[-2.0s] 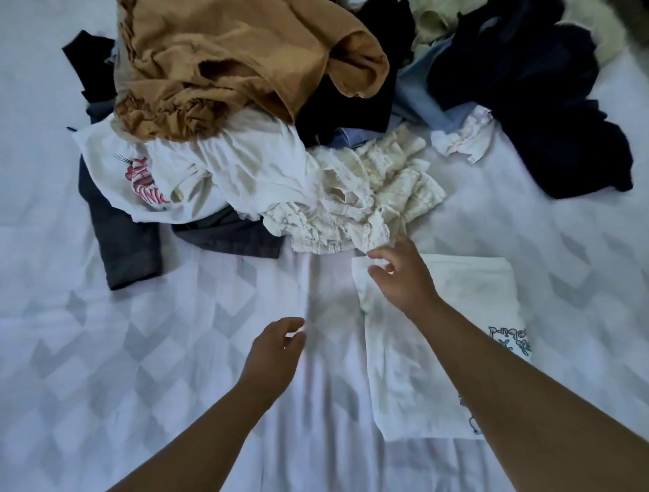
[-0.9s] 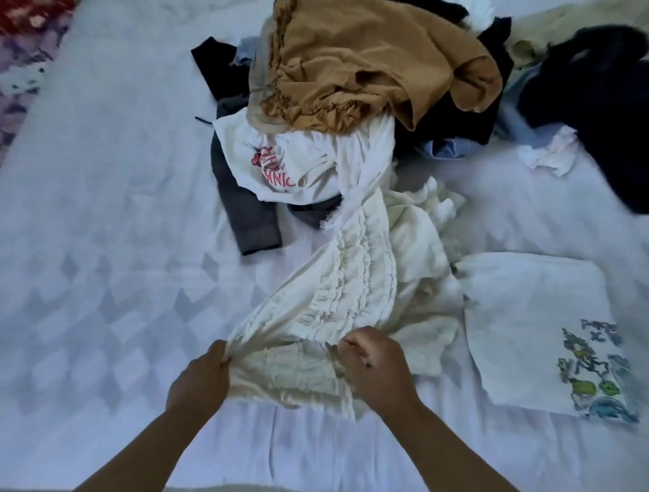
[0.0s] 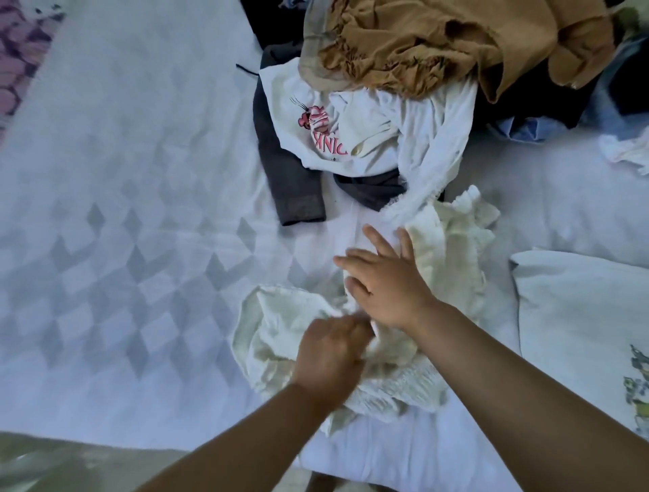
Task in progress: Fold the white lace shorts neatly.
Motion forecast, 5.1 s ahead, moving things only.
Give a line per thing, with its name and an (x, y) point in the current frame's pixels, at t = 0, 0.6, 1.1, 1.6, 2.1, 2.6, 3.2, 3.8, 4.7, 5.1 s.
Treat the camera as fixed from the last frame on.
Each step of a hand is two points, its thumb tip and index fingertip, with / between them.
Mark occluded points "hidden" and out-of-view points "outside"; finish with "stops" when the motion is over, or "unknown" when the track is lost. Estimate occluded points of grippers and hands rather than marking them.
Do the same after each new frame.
white lace shorts: (370, 325) (411, 350) (426, 385) (484, 322) (581, 243) (476, 432) (481, 416) (539, 274) (409, 372) (401, 358)
left hand: (359, 348)/(370, 330) (363, 342)/(370, 307) (353, 383)/(341, 371) (424, 290)/(380, 274) (385, 135)/(405, 62) unknown
right hand: (346, 271)/(335, 255) (424, 345)/(424, 296) (451, 365)/(459, 357) outside outside unknown

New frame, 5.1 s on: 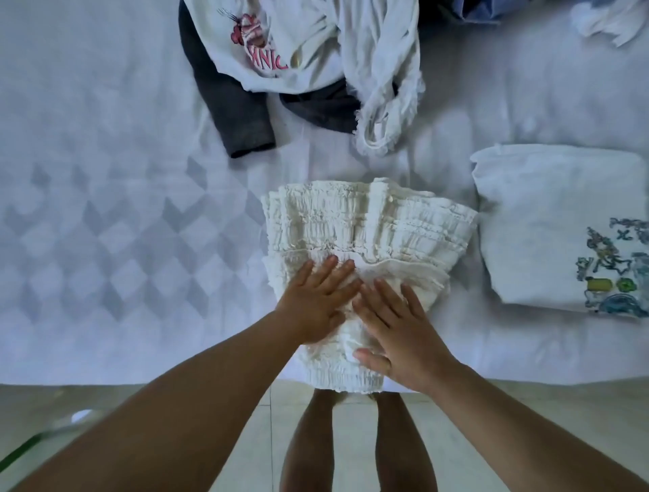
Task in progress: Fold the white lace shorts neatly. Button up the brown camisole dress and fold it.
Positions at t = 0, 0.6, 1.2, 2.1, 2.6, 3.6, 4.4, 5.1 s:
white lace shorts: (360, 269) (356, 254) (358, 225) (361, 244) (595, 207) (614, 225) (564, 226) (564, 226)
brown camisole dress: outside outside outside outside outside outside outside (347, 19)
left hand: (346, 308)/(361, 272) (284, 255)/(314, 265) (310, 197)/(307, 202) (326, 209)/(311, 201) (557, 170)/(523, 165) (544, 197)/(524, 191) (314, 199)/(314, 189) (301, 231)/(303, 219)
right hand: (355, 350)/(358, 303) (379, 298)/(369, 282) (393, 175)/(397, 190) (381, 216)/(408, 221) outside (576, 172)/(569, 168) outside (327, 211)/(334, 221)

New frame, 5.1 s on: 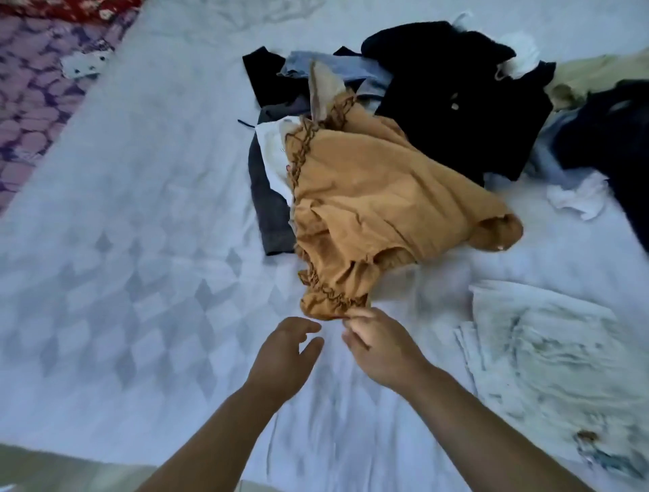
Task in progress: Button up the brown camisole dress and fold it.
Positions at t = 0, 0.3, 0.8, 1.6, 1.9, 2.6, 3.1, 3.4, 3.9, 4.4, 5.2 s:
brown camisole dress: (380, 198) (358, 284) (358, 270) (290, 334) (285, 337) (273, 328) (266, 341) (273, 318) (329, 312) (335, 378) (333, 385)
left hand: (319, 336)/(322, 324) (310, 367)/(314, 361) (389, 334)/(394, 291) (228, 363)/(229, 328) (308, 440)/(327, 415) (281, 349)/(282, 364) (249, 312)/(225, 289) (30, 93)/(35, 67) unknown
right hand: (345, 325)/(349, 331) (333, 411)/(340, 423) (414, 358)/(415, 349) (372, 349)/(375, 338) (386, 395)/(378, 382) (336, 400)/(350, 358) (386, 278)/(385, 265) (580, 47)/(531, 29) unknown

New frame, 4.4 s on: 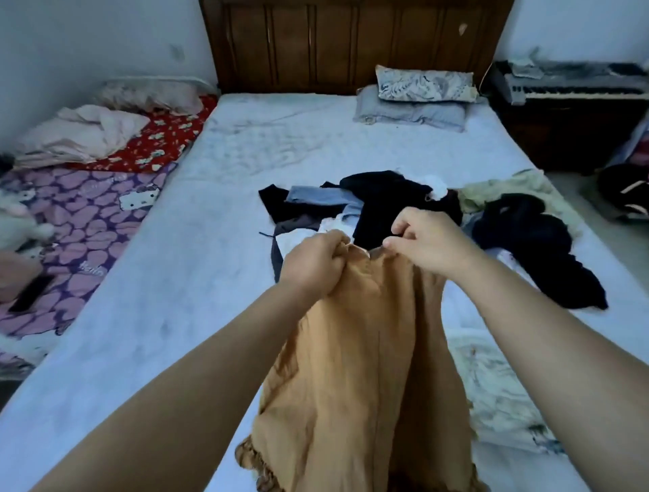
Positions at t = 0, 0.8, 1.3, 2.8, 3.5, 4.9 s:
brown camisole dress: (363, 380) (354, 417) (355, 398) (351, 356) stops
left hand: (341, 249)/(348, 238) (288, 410)/(283, 415) (281, 357)/(268, 350) (337, 288)/(336, 279) (336, 300)/(337, 298) (342, 301)/(346, 299)
right hand: (382, 242)/(391, 236) (397, 404)/(415, 382) (415, 355)/(420, 349) (349, 285)/(351, 284) (351, 302)/(349, 298) (347, 300)/(345, 304)

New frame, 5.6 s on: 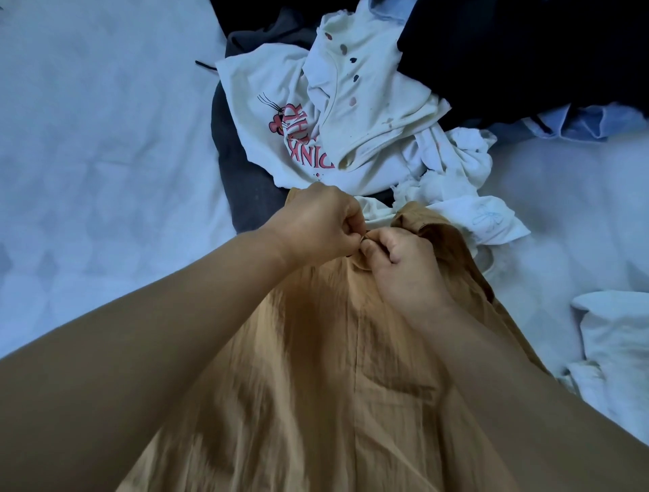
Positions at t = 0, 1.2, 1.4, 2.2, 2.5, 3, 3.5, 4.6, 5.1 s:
brown camisole dress: (350, 370) (355, 370) (364, 351) (375, 401) outside outside outside (371, 439) (373, 447)
left hand: (357, 235)/(364, 235) (343, 223)/(331, 204) (322, 200)/(320, 195) (264, 192)/(291, 170) outside/(298, 474) (235, 488)/(254, 453) (244, 382)/(219, 377) (150, 421)/(112, 417) (342, 464)/(323, 380)
right hand: (363, 236)/(358, 241) (393, 228)/(417, 221) (438, 192)/(441, 179) (544, 197)/(519, 189) outside outside (504, 421)/(518, 425) (458, 447)/(484, 387) (526, 451)/(628, 418)

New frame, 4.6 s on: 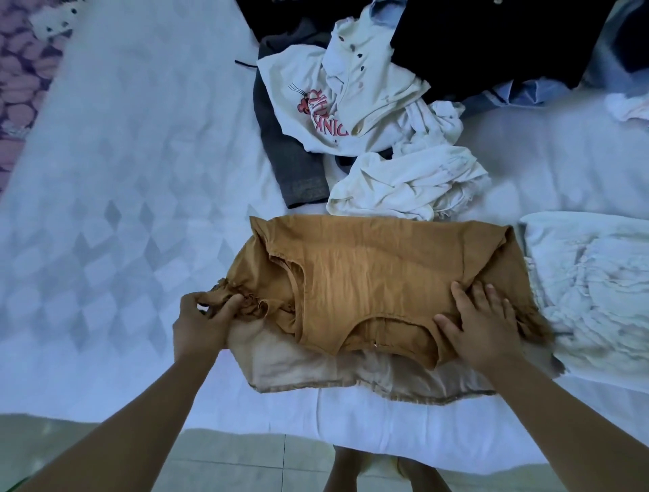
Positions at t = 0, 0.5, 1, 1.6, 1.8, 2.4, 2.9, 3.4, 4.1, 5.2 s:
brown camisole dress: (380, 304) (383, 306) (370, 302) (300, 299) (292, 300) (309, 304) (314, 311) (569, 294) outside outside
left hand: (239, 296)/(213, 298) (363, 301)/(349, 263) (400, 326)/(394, 284) (220, 282)/(238, 287) (241, 273)/(235, 264) (273, 350)/(256, 268) (279, 311)/(278, 263) (496, 300)/(481, 219) outside (429, 240)/(420, 218)
right hand: (437, 309)/(456, 276) (481, 308)/(545, 283) (456, 300)/(464, 273) (255, 270)/(268, 242) (333, 282)/(337, 253) (320, 378)/(343, 309) (359, 319)/(352, 279) (637, 320)/(640, 254) outside (535, 260)/(513, 259)

